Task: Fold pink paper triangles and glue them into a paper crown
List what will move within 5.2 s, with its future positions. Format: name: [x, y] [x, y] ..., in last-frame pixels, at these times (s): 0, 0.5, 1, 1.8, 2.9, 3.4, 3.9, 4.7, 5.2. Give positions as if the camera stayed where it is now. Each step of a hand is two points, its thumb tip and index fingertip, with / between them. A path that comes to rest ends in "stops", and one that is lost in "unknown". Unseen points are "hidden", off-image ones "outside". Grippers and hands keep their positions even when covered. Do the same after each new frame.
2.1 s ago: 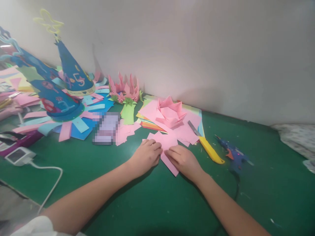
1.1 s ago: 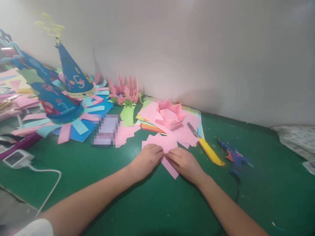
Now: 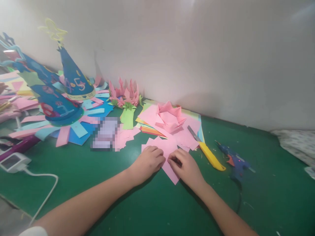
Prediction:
pink folded paper piece: [167, 167] [168, 166] [165, 162] [163, 155] [163, 160] stops
left hand: [163, 161]/[162, 164] [162, 161]/[162, 164] [160, 160]/[162, 161] [159, 152]/[159, 156] [162, 163]/[162, 165] [162, 164]/[165, 162] [162, 165]/[165, 162] [163, 164]/[165, 162] [165, 164]/[164, 162]
right hand: [171, 159]/[170, 161] [172, 159]/[172, 160] [168, 160]/[168, 159] [169, 159]/[165, 153] [168, 165]/[164, 166] [167, 164]/[166, 168] [168, 161]/[168, 165] [166, 159]/[167, 162] [165, 159]/[167, 160]

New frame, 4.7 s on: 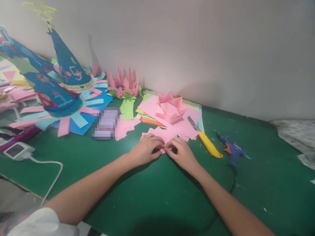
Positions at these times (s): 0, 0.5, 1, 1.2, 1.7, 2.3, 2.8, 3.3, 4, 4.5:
left hand: [163, 152]/[165, 150] [165, 152]/[164, 151] [163, 152]/[163, 149] [163, 153]/[162, 151] [164, 152]/[161, 149] [163, 153]/[163, 147] [161, 151]/[162, 152] [164, 157]/[164, 157] [173, 175]/[175, 161] [173, 173]/[176, 161]
right hand: [166, 148]/[167, 150] [165, 148]/[167, 149] [171, 146]/[169, 148] [174, 146]/[170, 148] [171, 150]/[162, 150] [167, 150]/[162, 150] [167, 154]/[161, 154] [169, 152]/[167, 152] [173, 143]/[171, 138] [172, 142]/[170, 140]

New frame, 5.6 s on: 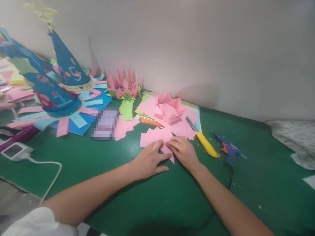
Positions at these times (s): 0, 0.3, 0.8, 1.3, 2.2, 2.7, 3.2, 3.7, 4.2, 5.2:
left hand: [168, 170]/[171, 156] [167, 169]/[171, 156] [168, 170]/[171, 156] [168, 169]/[171, 156] [168, 169]/[171, 156] [160, 147]/[158, 143] [160, 148]/[162, 149] [163, 151]/[163, 152] [163, 152]/[166, 152] [158, 150]/[165, 152]
right hand: [168, 144]/[165, 144] [168, 144]/[165, 145] [168, 144]/[165, 145] [171, 147]/[164, 146] [176, 145]/[168, 146] [167, 147]/[166, 146] stops

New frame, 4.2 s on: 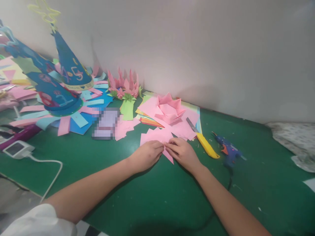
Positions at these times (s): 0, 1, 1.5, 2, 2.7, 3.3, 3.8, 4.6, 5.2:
left hand: [163, 152]/[166, 153] [158, 151]/[165, 152] [154, 145]/[163, 144] [152, 146]/[159, 149] [152, 146]/[162, 147] [154, 147]/[163, 147] [155, 147]/[162, 148] [155, 150]/[166, 148] [157, 150]/[164, 148]

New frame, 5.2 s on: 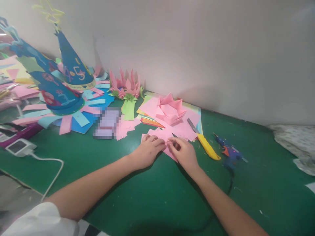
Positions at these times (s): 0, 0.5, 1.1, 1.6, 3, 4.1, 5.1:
left hand: [157, 150]/[165, 149] [158, 150]/[166, 149] [157, 148]/[164, 148] [158, 148]/[165, 149] [157, 149]/[165, 148] [158, 149]/[165, 149] [164, 151]/[162, 150]
right hand: [170, 143]/[168, 143] [170, 144]/[171, 149] [170, 145]/[168, 147] [170, 148]/[165, 149] [171, 149]/[167, 148] [170, 157]/[171, 151] [167, 153]/[163, 152]

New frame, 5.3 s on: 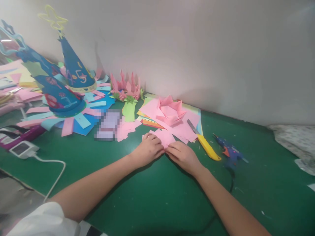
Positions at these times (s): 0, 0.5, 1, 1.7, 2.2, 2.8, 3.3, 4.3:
right hand: [168, 152]/[164, 151] [168, 152]/[165, 153] [169, 149]/[168, 151] [169, 148]/[169, 151] [167, 146]/[169, 150] [167, 145]/[169, 149] [168, 145]/[168, 147] [168, 145]/[162, 140]

